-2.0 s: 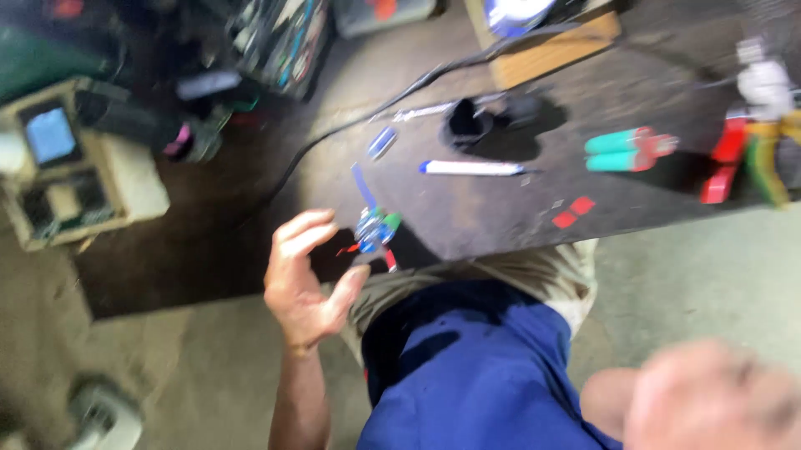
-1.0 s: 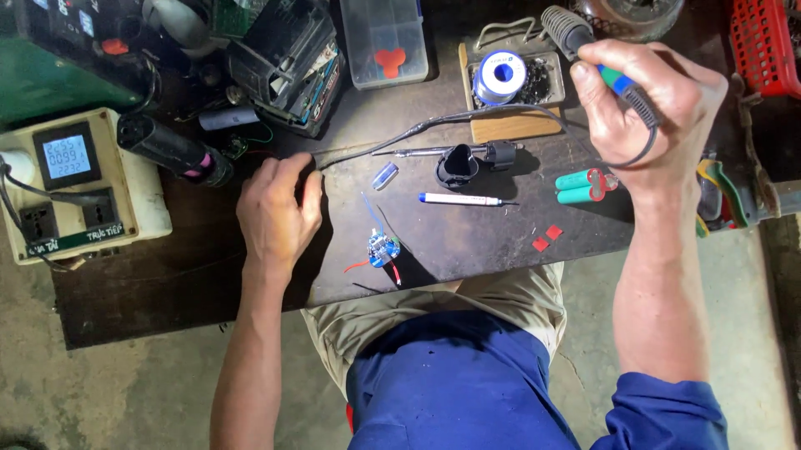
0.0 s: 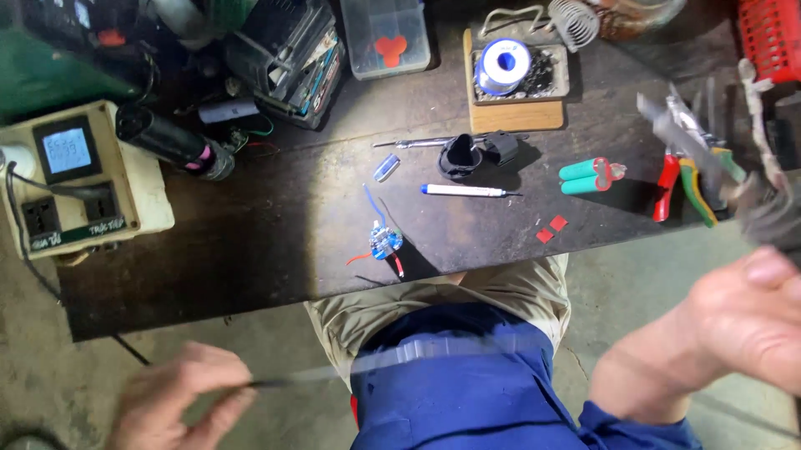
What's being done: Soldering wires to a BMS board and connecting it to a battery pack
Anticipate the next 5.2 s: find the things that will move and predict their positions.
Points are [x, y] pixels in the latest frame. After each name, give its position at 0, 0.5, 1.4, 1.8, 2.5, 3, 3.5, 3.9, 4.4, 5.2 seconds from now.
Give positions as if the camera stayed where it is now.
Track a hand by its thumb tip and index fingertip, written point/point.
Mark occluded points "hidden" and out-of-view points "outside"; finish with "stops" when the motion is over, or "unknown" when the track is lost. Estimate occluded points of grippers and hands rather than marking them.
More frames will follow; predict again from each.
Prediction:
blue and green soldering iron: [770, 219] [646, 259] [577, 129] [551, 116] [537, 113] [545, 114] [537, 117] [538, 122] [544, 150] [478, 189]
blue solder wire spool: [503, 66] [503, 66] [364, 64] [273, 291] [320, 312] [323, 307] [325, 288] [400, 198] [417, 186] [420, 211]
left hand: [249, 378]/[251, 373] [468, 164]/[466, 118] [389, 99]/[369, 42] [282, 309]/[244, 287] [329, 331]/[311, 291] [335, 324]/[310, 294] [354, 302]/[321, 267] [420, 225]/[406, 179] [441, 226]/[426, 151] [395, 193]/[416, 198]
right hand: outside/[784, 293] [684, 304]/[688, 306] [562, 128]/[572, 120] [541, 114]/[537, 105] [526, 116]/[524, 103] [538, 115]/[543, 105] [528, 113]/[529, 107] [522, 114]/[533, 115] [510, 188]/[533, 178] [439, 247]/[483, 226]

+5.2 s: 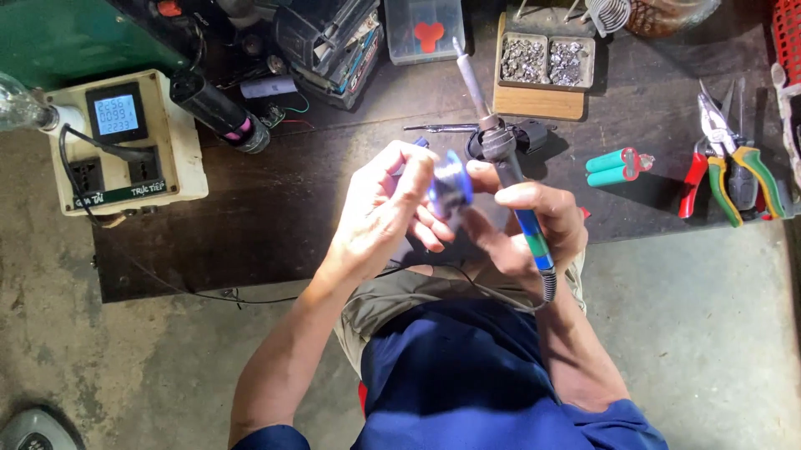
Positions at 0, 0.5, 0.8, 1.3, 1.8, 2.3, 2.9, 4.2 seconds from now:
blue and green soldering iron: [506, 165] [520, 157] [519, 157] [488, 194] [539, 202] [504, 229] [569, 245] [499, 216]
blue solder wire spool: [448, 185] [453, 180] [454, 188] [435, 229] [427, 260] [393, 321] [324, 273] [308, 230]
left hand: [427, 163]/[443, 174] [461, 220]/[453, 136] [459, 224]/[448, 163] [455, 255]/[428, 207] [442, 271]/[422, 238] [420, 292]/[401, 299] [352, 234]/[354, 234] [305, 176]/[310, 177]
right hand: [464, 222]/[509, 201] [479, 200]/[519, 185] [461, 223]/[513, 193] [473, 235]/[491, 224] [531, 248]/[485, 228] [526, 268]/[483, 262] [584, 316]/[573, 276] [469, 248]/[498, 223]

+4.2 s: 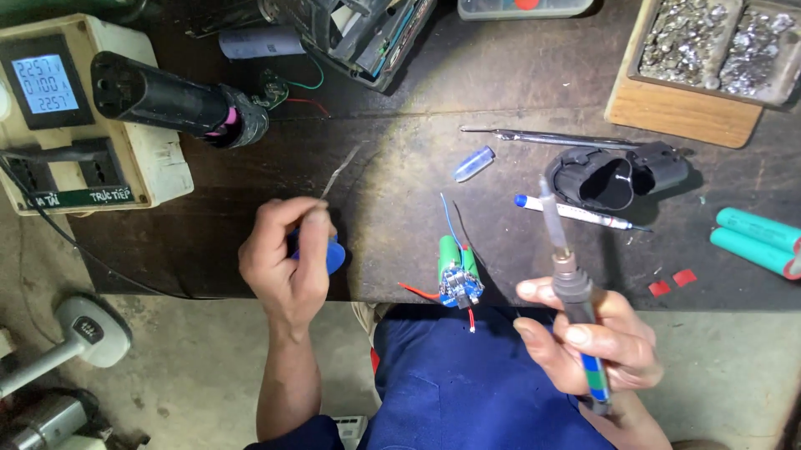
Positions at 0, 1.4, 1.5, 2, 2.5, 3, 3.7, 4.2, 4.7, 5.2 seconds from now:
blue and green soldering iron: [577, 306] [532, 264] [531, 258] [529, 270] [527, 276] [516, 265] [548, 285] [631, 393] [518, 281] [521, 280]
left hand: [314, 212]/[320, 211] [453, 300]/[435, 265] [453, 299]/[436, 265] [455, 302]/[438, 267] [457, 297]/[438, 265] [457, 298]/[437, 266] [461, 304]/[454, 292] [458, 305]/[451, 289] [456, 310]/[450, 291] [452, 326]/[428, 281]
right hand: [523, 329]/[575, 329] [487, 297]/[535, 300] [485, 298]/[534, 285] [487, 305]/[538, 304] [487, 294]/[539, 306] [484, 298]/[529, 294] [505, 336]/[553, 313] outside/[659, 408] [486, 311]/[519, 311] [490, 306]/[518, 311]

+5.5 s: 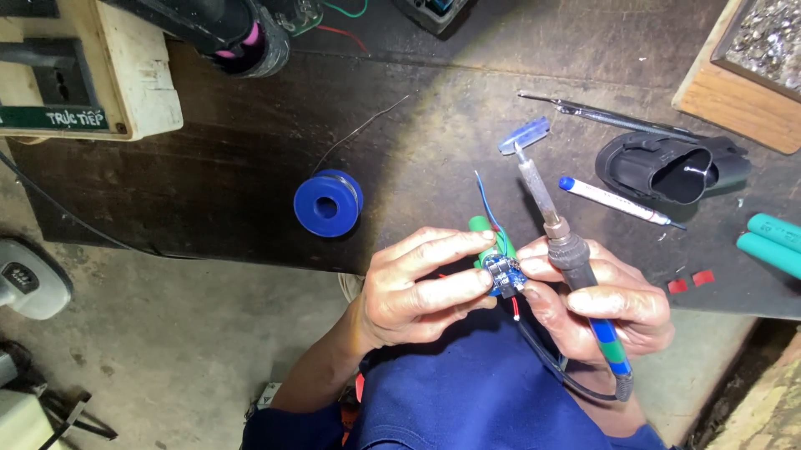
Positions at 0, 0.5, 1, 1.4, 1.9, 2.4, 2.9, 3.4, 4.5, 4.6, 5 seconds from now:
blue and green soldering iron: [577, 271] [577, 268] [676, 339] [638, 390] [634, 392] [626, 372] [621, 369] [607, 348] [622, 373] [620, 371] [612, 361]
blue solder wire spool: [328, 204] [328, 204] [328, 204] [345, 203] [368, 290] hidden hidden hidden hidden hidden hidden
left hand: [495, 303]/[484, 279] [494, 301]/[488, 275] [503, 328]/[475, 270] [386, 187]/[356, 149] [455, 313]/[453, 322] [476, 299]/[466, 334] [472, 292]/[468, 324] [464, 288]/[467, 325] [465, 287]/[473, 320] [467, 287]/[475, 320] [471, 293]/[473, 324]
right hand: [536, 294]/[573, 306] [540, 290]/[575, 307] [673, 416]/[681, 365] [669, 443]/[658, 401] [647, 421]/[661, 392] [649, 380]/[649, 369] [649, 390]/[644, 364] [625, 371]/[611, 343] [656, 397]/[651, 365] [655, 393]/[647, 363] [638, 386]/[623, 353]

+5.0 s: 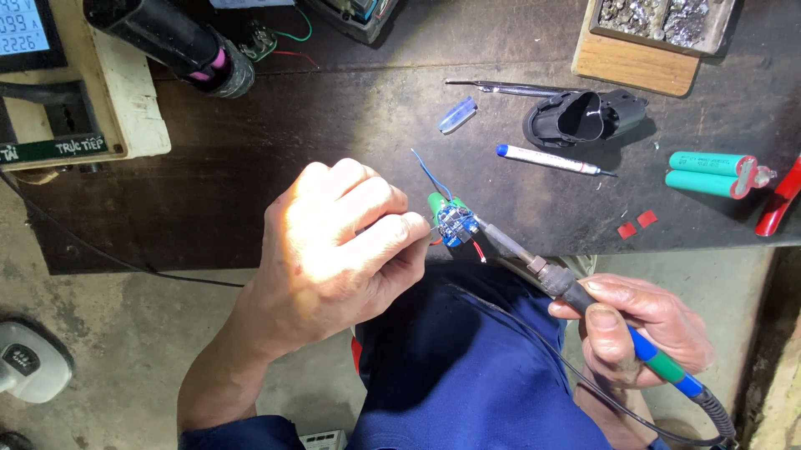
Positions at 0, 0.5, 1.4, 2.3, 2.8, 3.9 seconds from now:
blue and green soldering iron: [577, 296] [575, 296] [572, 298] [597, 300] [616, 293] [576, 289]
left hand: [410, 209]/[414, 230] [413, 209]/[414, 232] [420, 220]/[412, 236] [414, 211]/[409, 231] [424, 203]/[419, 215] [431, 203]/[419, 215]
right hand: [598, 308]/[588, 291] [584, 317]/[581, 301] [583, 317]/[574, 310] [630, 308]/[619, 290] [645, 306]/[635, 286] [606, 290]/[601, 284]

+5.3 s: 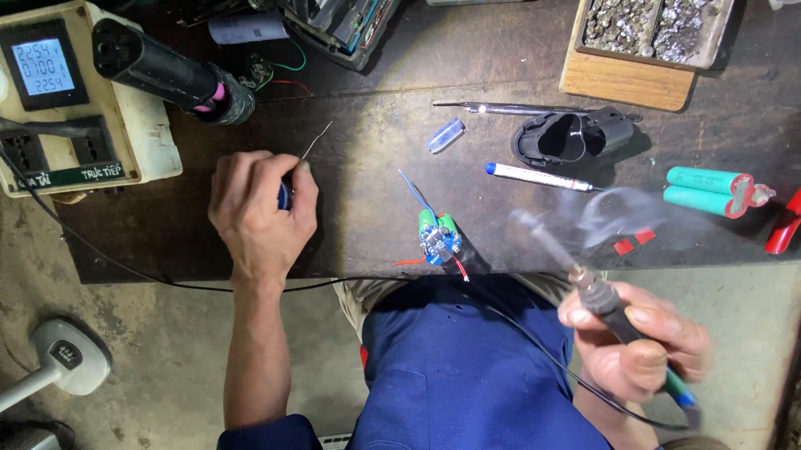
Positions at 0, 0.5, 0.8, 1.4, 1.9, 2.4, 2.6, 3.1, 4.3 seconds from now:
blue and green soldering iron: [611, 312] [556, 266] [544, 254] [535, 254] [520, 243] [507, 236] [513, 234] [507, 235] [504, 254]
left hand: [297, 160]/[293, 163] [400, 284]/[352, 262] [453, 262]/[409, 249] [447, 249]/[413, 246] [449, 270]/[405, 234] [435, 264]/[395, 237] [442, 271]/[408, 243] [407, 264]/[401, 248] [422, 250]/[428, 231]
right hand: [646, 357]/[639, 320] [539, 295]/[551, 276] [513, 282]/[534, 265] [505, 285]/[530, 271] [475, 271]/[514, 255] [472, 255]/[498, 250] [475, 254]/[505, 246] [479, 257]/[504, 256] [472, 259]/[493, 270]

